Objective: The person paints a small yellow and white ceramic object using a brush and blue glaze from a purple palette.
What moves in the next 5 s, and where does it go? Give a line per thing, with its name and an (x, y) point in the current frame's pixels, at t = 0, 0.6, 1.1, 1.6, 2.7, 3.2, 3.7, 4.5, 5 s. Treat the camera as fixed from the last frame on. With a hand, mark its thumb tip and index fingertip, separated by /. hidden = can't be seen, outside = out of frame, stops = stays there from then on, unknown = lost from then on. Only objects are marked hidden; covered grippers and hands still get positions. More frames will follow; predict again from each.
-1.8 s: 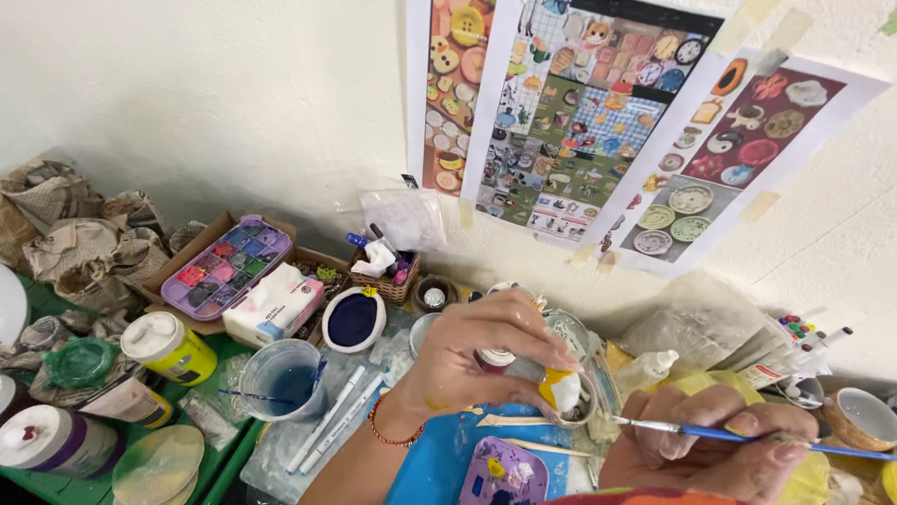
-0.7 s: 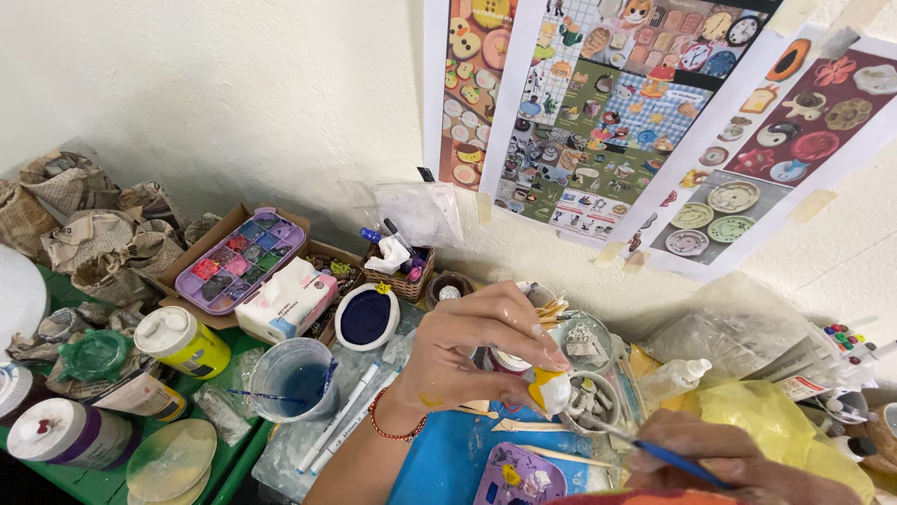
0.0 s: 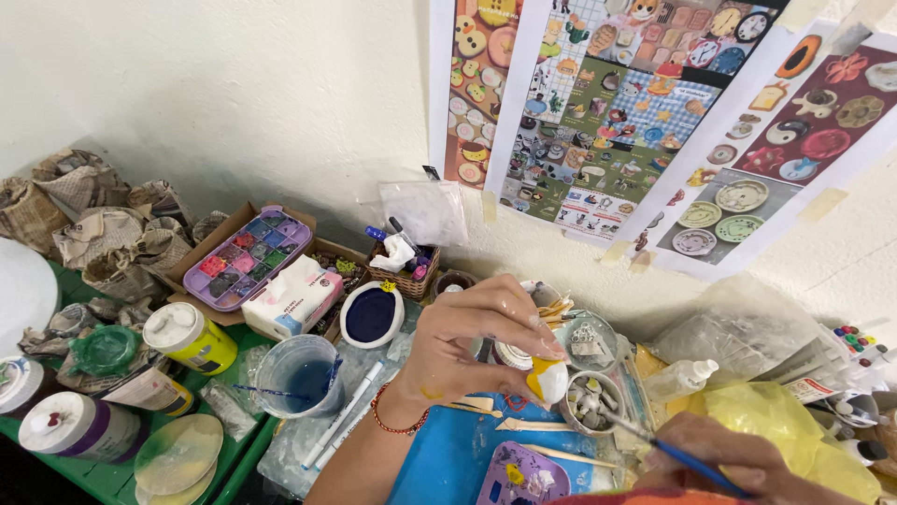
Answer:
small yellow and white ceramic piece: (548, 379) (549, 379) (549, 370) (547, 377) (561, 402) (568, 425) (569, 431) (570, 441) (569, 444)
long blue-handled paintbrush: (694, 466) (676, 468) (670, 455) (709, 451) (749, 458) (763, 447) (755, 485) (749, 451) (752, 451)
left hand: (529, 401)/(544, 346) (529, 399)/(543, 345) (530, 393)/(545, 342) (526, 395)/(540, 352) (541, 408)/(562, 377) (544, 429)/(574, 401) (548, 437)/(575, 409) (548, 443)/(574, 417) (545, 445)/(572, 420)
right hand: (720, 479)/(654, 448) (716, 475)/(658, 465) (683, 471)/(637, 444) (736, 437)/(690, 421) (801, 462)/(771, 449) (758, 439)/(755, 452) (770, 431)/(772, 442) (804, 445)/(765, 431) (803, 438)/(760, 433)

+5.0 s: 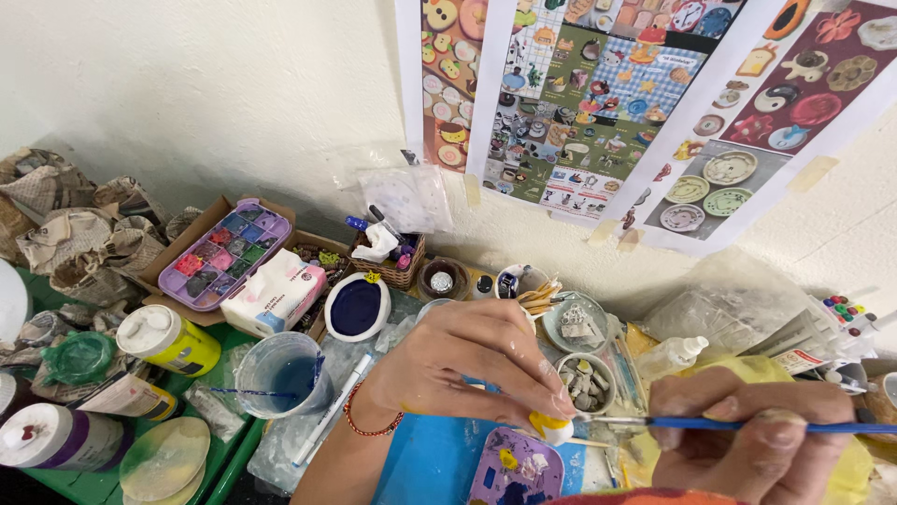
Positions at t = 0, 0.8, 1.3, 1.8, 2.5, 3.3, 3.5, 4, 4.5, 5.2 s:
long blue-handled paintbrush: (740, 425) (737, 419) (690, 486) (757, 449) (715, 489) (631, 490) (627, 487) (651, 489) (701, 475) (694, 486)
right hand: (792, 410)/(749, 405) (780, 396)/(748, 409) (748, 484)/(683, 461) (875, 442)/(842, 462) (727, 496)/(716, 453) outside/(652, 481) (658, 502)/(655, 475) outside/(670, 476) (718, 498)/(676, 467) (734, 495)/(700, 473)

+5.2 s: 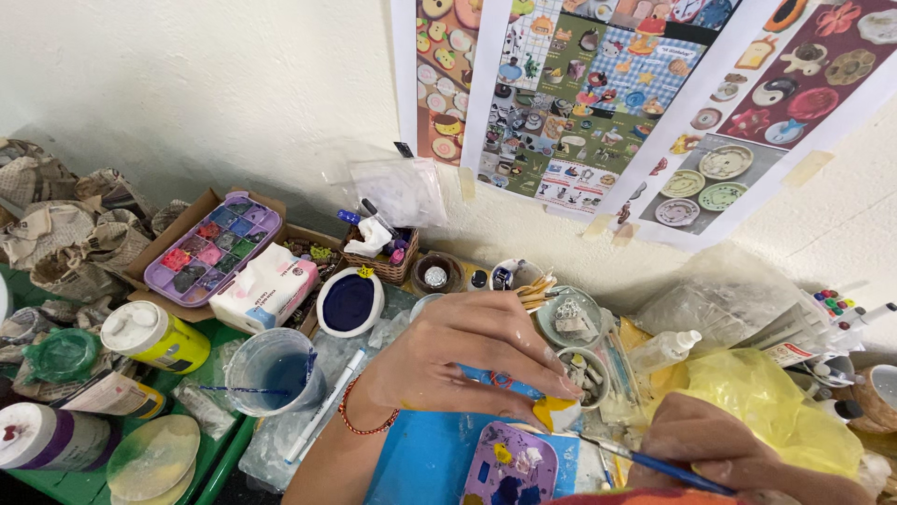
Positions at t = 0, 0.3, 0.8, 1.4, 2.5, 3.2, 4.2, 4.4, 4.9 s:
small yellow and white ceramic piece: (556, 412) (558, 413) (559, 411) (555, 411) (576, 434) (576, 437) (573, 446) stops
long blue-handled paintbrush: (687, 477) (701, 468) (709, 463) (696, 476) (718, 484) (744, 479) (743, 450) stops
left hand: (531, 426)/(560, 383) (534, 428)/(564, 386) (533, 423)/(565, 384) (536, 416)/(560, 391) (534, 434)/(569, 418) (534, 436)/(562, 421) (533, 443)/(567, 423) (538, 445)/(569, 425) (545, 449)/(576, 433)
right hand: (726, 486)/(692, 464) (714, 474)/(688, 453) (713, 500)/(683, 474) (711, 490)/(675, 465) (732, 465)/(685, 443) (770, 421)/(729, 415) (811, 448)/(739, 426) (797, 444)/(733, 431) (784, 444)/(731, 435)

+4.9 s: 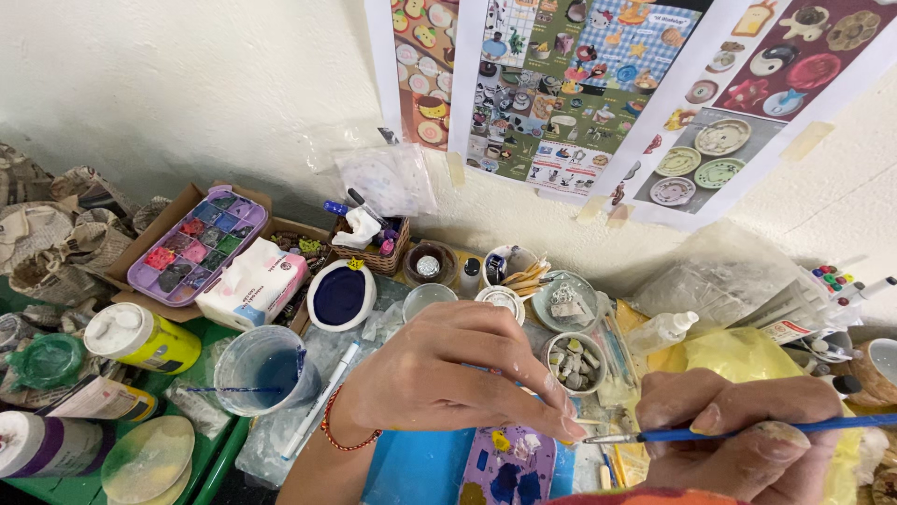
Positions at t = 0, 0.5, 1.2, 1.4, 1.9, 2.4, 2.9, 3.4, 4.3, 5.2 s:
small yellow and white ceramic piece: (569, 442) (569, 443) (571, 445) (571, 445) (572, 447) (571, 447) (572, 449) (552, 398) (552, 344) (543, 343)
long blue-handled paintbrush: (743, 429) (755, 461) (739, 466) (754, 455) (753, 460) (760, 455) (742, 452) (770, 412) (675, 419) (683, 409)
left hand: (542, 440)/(572, 423) (536, 438)/(565, 422) (532, 441)/(566, 424) (534, 438)/(570, 426) (528, 439)/(569, 427) (529, 443)/(573, 426) (528, 447)/(574, 430) (529, 412)/(547, 372) (533, 384)/(553, 314) (532, 380)/(543, 311)
right hand: (787, 427)/(731, 417) (799, 465)/(756, 430) (773, 450)/(743, 425) (775, 443)/(763, 416) (786, 430)/(749, 405) (812, 443)/(769, 424) (799, 436)/(754, 423) (884, 412)/(788, 396) (721, 429)/(661, 403) (727, 424)/(670, 389)

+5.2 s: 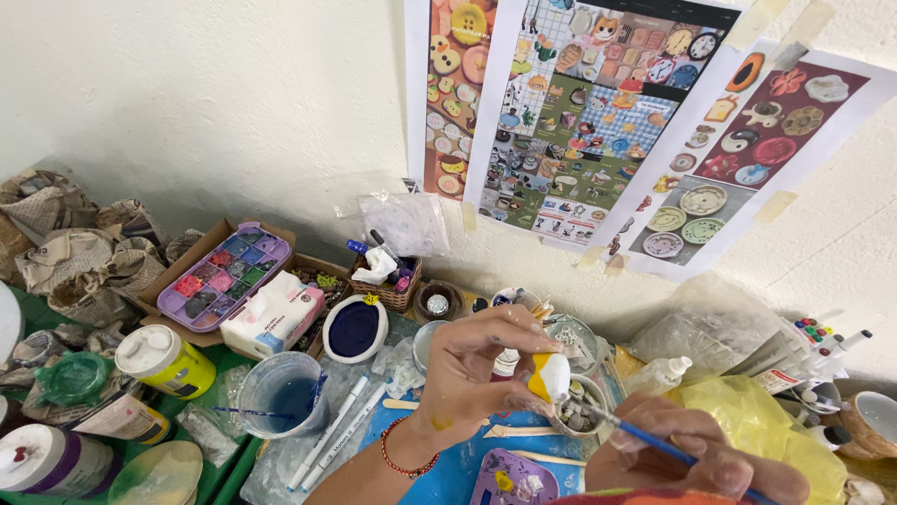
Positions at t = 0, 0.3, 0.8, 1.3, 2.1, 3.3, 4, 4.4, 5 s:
long blue-handled paintbrush: (680, 454) (690, 462) (711, 436) (691, 419) (639, 452) (663, 466) (676, 452) (675, 464) outside
left hand: (540, 410)/(550, 350) (540, 420)/(548, 358) (535, 416)/(547, 355) (542, 412)/(552, 354) (529, 402)/(540, 351) (530, 402)/(546, 347) (535, 407)/(545, 348) (536, 412)/(546, 349) (532, 418)/(534, 358)
right hand: (721, 470)/(667, 434) (743, 446)/(684, 429) (750, 416)/(723, 433) (718, 403)/(673, 408) (680, 449)/(673, 443) (746, 466)/(706, 434) (747, 456)/(707, 423) (755, 451)/(711, 415) outside/(805, 490)

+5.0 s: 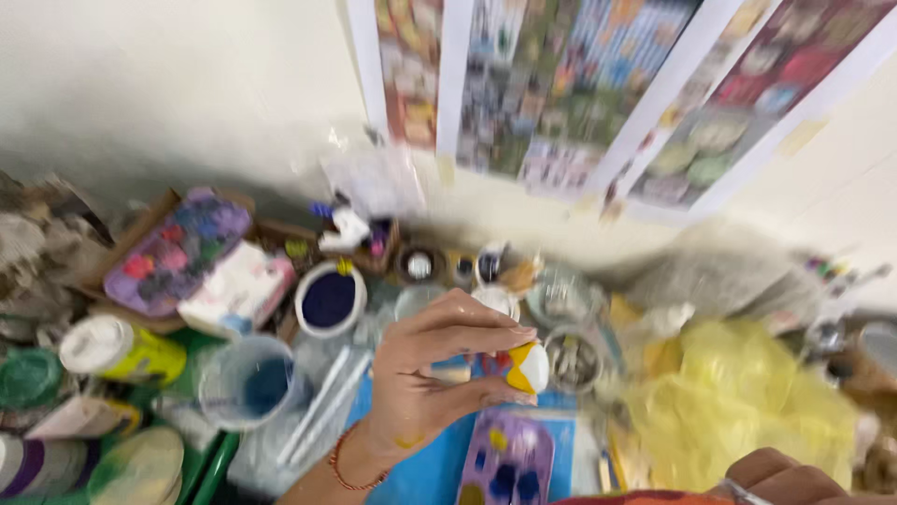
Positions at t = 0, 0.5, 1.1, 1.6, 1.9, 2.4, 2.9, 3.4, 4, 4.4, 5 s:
small yellow and white ceramic piece: (528, 368) (474, 477) (497, 485) (498, 490) (492, 489) (491, 491) (492, 492) (494, 492) (494, 494) (492, 495) (489, 500)
long blue-handled paintbrush: (743, 494) outside outside outside outside outside outside outside outside outside outside
left hand: (516, 400)/(516, 334) (476, 497)/(469, 458) outside/(491, 465) outside/(492, 470) outside/(487, 468) outside/(487, 471) outside/(487, 472) outside/(487, 469) outside/(485, 472) outside/(484, 476) outside/(480, 482)
right hand: outside/(815, 448) outside outside outside outside outside outside outside outside outside outside

